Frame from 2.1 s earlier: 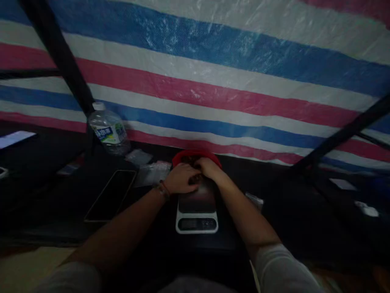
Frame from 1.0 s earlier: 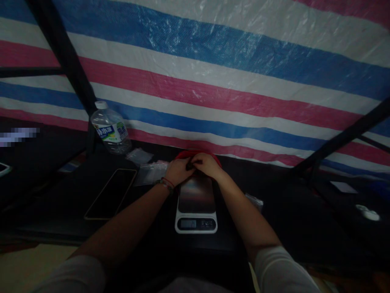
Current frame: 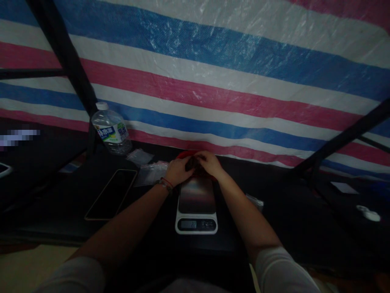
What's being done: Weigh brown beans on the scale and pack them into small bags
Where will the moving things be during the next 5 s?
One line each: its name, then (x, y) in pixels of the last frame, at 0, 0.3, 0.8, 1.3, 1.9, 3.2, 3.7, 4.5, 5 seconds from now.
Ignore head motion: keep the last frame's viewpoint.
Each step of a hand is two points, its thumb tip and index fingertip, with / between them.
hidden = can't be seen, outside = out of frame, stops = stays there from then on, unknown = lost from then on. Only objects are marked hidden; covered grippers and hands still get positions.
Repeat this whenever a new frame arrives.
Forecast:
small clear measuring cup: (190, 165) (193, 166) (197, 181) stops
left hand: (194, 169)/(194, 158) (196, 174)/(197, 159) (191, 186)/(196, 165) (190, 180)/(194, 160) (192, 169)/(198, 156) (185, 166)/(182, 153) (185, 167)/(183, 154) (183, 176)/(187, 158) (182, 174)/(185, 169)
right hand: (199, 159)/(193, 157) (205, 157)/(197, 155) (203, 158)/(196, 157) (200, 160)/(194, 160) (191, 163)/(186, 164) (196, 170)/(190, 166) (197, 170)/(192, 170) (201, 169)/(196, 169) (200, 170)/(196, 172)

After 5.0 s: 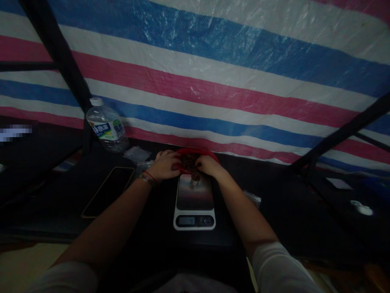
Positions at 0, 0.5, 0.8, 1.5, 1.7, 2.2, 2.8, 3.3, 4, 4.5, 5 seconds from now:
small round clear plastic container: hidden hidden hidden hidden hidden hidden hidden hidden hidden (168, 164) (175, 156)
left hand: (180, 172)/(183, 166) (193, 178)/(190, 175) (195, 186)/(189, 178) (193, 185)/(186, 180) (193, 185)/(189, 181) (178, 174)/(176, 177) (163, 192)/(162, 195) (190, 183)/(188, 186) (185, 151)/(186, 154) (177, 170)/(168, 162) (183, 162)/(176, 144)
right hand: (198, 167)/(194, 169) (197, 169)/(191, 169) (192, 178)/(187, 180) (194, 177)/(190, 179) (201, 173)/(195, 174) (214, 171)/(208, 171) (215, 170)/(209, 169) (216, 169)/(210, 166) (216, 169)/(211, 167) (214, 172)/(209, 171) (202, 187)/(188, 171)

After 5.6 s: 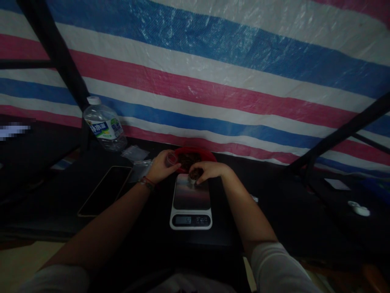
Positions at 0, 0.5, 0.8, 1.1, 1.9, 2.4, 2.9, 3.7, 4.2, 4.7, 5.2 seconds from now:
small clear measuring cup: (195, 176) (194, 161) (191, 163) (191, 162) (193, 164) (187, 183) (187, 183) (187, 183) (186, 182) (184, 156) (186, 159)
small round clear plastic container: (171, 160) (179, 164) (179, 165) (179, 165) (161, 153) (166, 157) (167, 157) (169, 168) hidden hidden hidden
left hand: (179, 164)/(175, 153) (186, 172)/(183, 161) (187, 173)/(184, 161) (187, 172)/(184, 162) (170, 155)/(164, 148) (174, 159)/(170, 154) (171, 158)/(171, 152) (175, 175)/(177, 168) (188, 188)/(191, 179) (185, 160)/(188, 154) (189, 163)/(190, 157)
right hand: (198, 185)/(189, 175) (191, 170)/(188, 160) (188, 171)/(185, 164) (189, 169)/(187, 160) (193, 171)/(186, 166) (186, 169)/(182, 165) (181, 162)/(177, 156) (188, 165)/(183, 164) (187, 168)/(183, 161) (189, 164)/(185, 163) (188, 154)/(185, 151)

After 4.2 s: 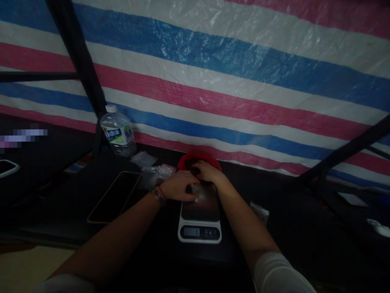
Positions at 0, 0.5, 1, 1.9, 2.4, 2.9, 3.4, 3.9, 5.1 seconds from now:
small clear measuring cup: (194, 190) (193, 164) (194, 167) (192, 166) stops
left hand: (197, 197)/(199, 188) (194, 167)/(196, 162) (197, 170)/(198, 165) (195, 170)/(195, 162) (192, 165)/(192, 160) (193, 170)/(195, 159) (194, 171)/(196, 163) (192, 167)/(194, 159) (193, 168)/(194, 161)
right hand: (194, 176)/(191, 168) (196, 171)/(193, 170) (196, 162)/(193, 159) (202, 160)/(192, 156) (195, 174)/(192, 169) (200, 171)/(194, 170) (195, 166)/(189, 162) (199, 173)/(196, 169) (199, 167)/(193, 166)

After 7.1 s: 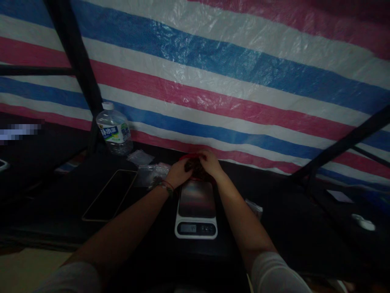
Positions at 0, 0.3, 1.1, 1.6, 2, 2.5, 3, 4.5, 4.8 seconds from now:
small clear measuring cup: (190, 166) (197, 184) (200, 195) (200, 195) (200, 195) (200, 195) (200, 195) hidden hidden
small round clear plastic container: hidden hidden (170, 183) (177, 170) (182, 167) (187, 164) (179, 170) (189, 168) (181, 164)
left hand: (192, 170)/(194, 160) (197, 193)/(207, 176) (172, 194)/(177, 179) (186, 173)/(181, 154) (202, 174)/(202, 151) (190, 170)/(191, 159) (183, 173)/(182, 167) (194, 175)/(192, 167) (187, 167)/(180, 164)
right hand: (201, 158)/(195, 155) (205, 157)/(201, 151) (208, 157)/(204, 154) (195, 164)/(189, 163) (199, 165)/(196, 169) (204, 160)/(197, 162) (211, 189)/(200, 179) (213, 173)/(211, 168) (210, 175)/(207, 171)

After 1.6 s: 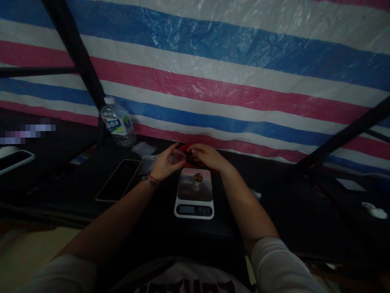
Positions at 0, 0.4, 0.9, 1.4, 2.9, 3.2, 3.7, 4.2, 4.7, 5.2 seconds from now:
small round clear plastic container: (175, 158) (180, 156) (186, 153) (179, 159) (187, 156) (180, 154) (178, 154) (175, 153) stops
left hand: (183, 161)/(179, 144) (200, 162)/(199, 140) (189, 159)/(190, 148) (183, 162)/(182, 157) (192, 163)/(191, 156) (186, 157)/(180, 154) (194, 184)/(204, 171) (182, 155)/(182, 143) stops
right hand: (192, 152)/(186, 152) (196, 153)/(193, 157) (200, 149)/(195, 150) (209, 176)/(198, 167) (210, 161)/(210, 156) (209, 163)/(206, 160) (215, 211)/(211, 201) (209, 221)/(206, 208) stops

